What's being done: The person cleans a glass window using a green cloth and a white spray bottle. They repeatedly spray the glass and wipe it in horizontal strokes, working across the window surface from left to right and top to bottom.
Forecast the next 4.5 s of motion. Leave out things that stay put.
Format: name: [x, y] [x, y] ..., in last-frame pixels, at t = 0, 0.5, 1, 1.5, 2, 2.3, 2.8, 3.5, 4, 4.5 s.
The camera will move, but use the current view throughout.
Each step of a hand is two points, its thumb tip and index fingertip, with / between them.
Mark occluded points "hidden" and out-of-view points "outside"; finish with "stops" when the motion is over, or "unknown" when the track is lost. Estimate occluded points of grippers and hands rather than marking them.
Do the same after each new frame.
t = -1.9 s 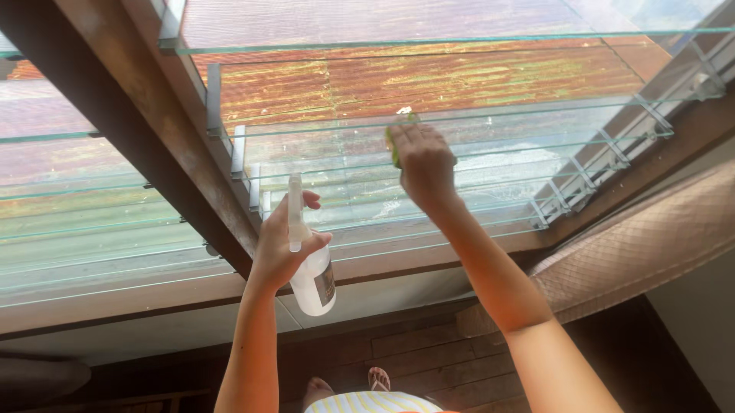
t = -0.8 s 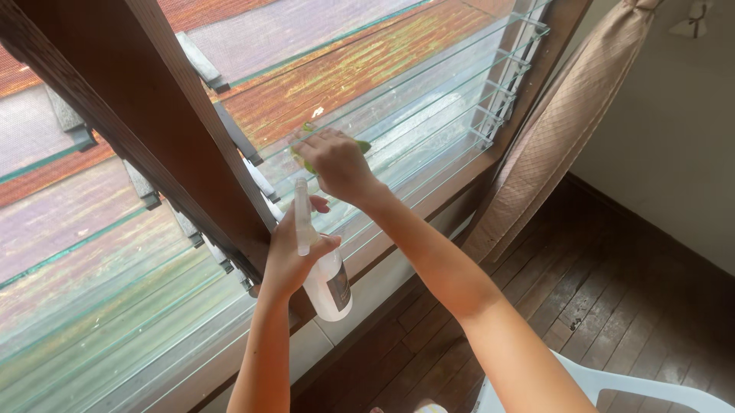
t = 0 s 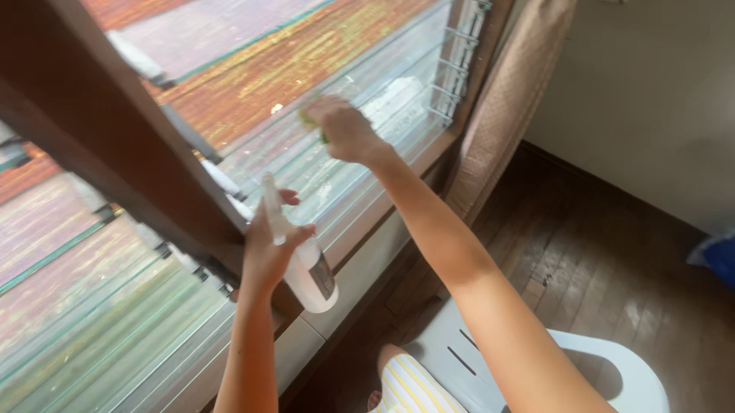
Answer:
white spray bottle: [303, 264] [316, 243] [354, 238] [453, 163] [492, 134] [481, 133] [460, 137] [411, 139] [399, 136] [409, 158]
green cloth: [316, 122] [297, 148] [322, 116] [402, 50] [429, 98] [431, 102] [466, 51] [413, 41] [418, 45] [398, 77]
left hand: [312, 228]/[290, 194] [323, 213]/[308, 181] [364, 211]/[347, 180] [468, 144]/[449, 117] [508, 111]/[486, 88] [499, 103]/[482, 85] [474, 106]/[459, 96] [426, 118]/[410, 102] [417, 115]/[404, 100] [419, 131]/[404, 119]
right hand: [327, 137]/[302, 117] [299, 154]/[276, 129] [321, 114]/[319, 88] [408, 49]/[402, 35] [435, 100]/[426, 85] [442, 112]/[432, 98] [474, 48]/[471, 36] [413, 46]/[415, 29] [421, 52]/[422, 33] [404, 92]/[396, 79]

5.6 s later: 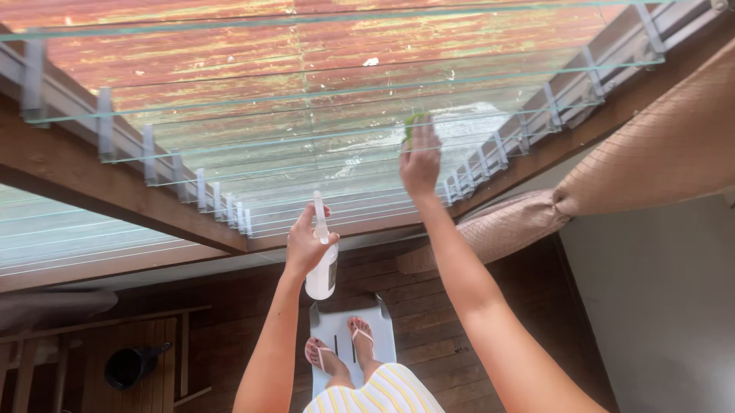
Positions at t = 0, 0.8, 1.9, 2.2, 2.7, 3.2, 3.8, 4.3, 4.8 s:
white spray bottle: [322, 258] [243, 276] [166, 302] [167, 305] [171, 303] [176, 300] [207, 288] [187, 294] [190, 294]
green cloth: [413, 128] [321, 134] [146, 157] [144, 157] [139, 186] [140, 153] [324, 147] [201, 171] [185, 177]
left hand: [334, 237]/[325, 213] [256, 245]/[249, 229] [176, 272]/[155, 259] [176, 276]/[158, 262] [181, 275]/[164, 258] [187, 274]/[170, 256] [217, 262]/[204, 241] [197, 266]/[176, 246] [201, 266]/[181, 246]
right hand: [405, 142]/[415, 116] [315, 151]/[319, 123] [148, 174]/[121, 159] [160, 173]/[134, 161] [158, 204]/[128, 194] [142, 169]/[128, 146] [331, 158]/[326, 132] [221, 189]/[189, 172] [197, 194]/[177, 176]

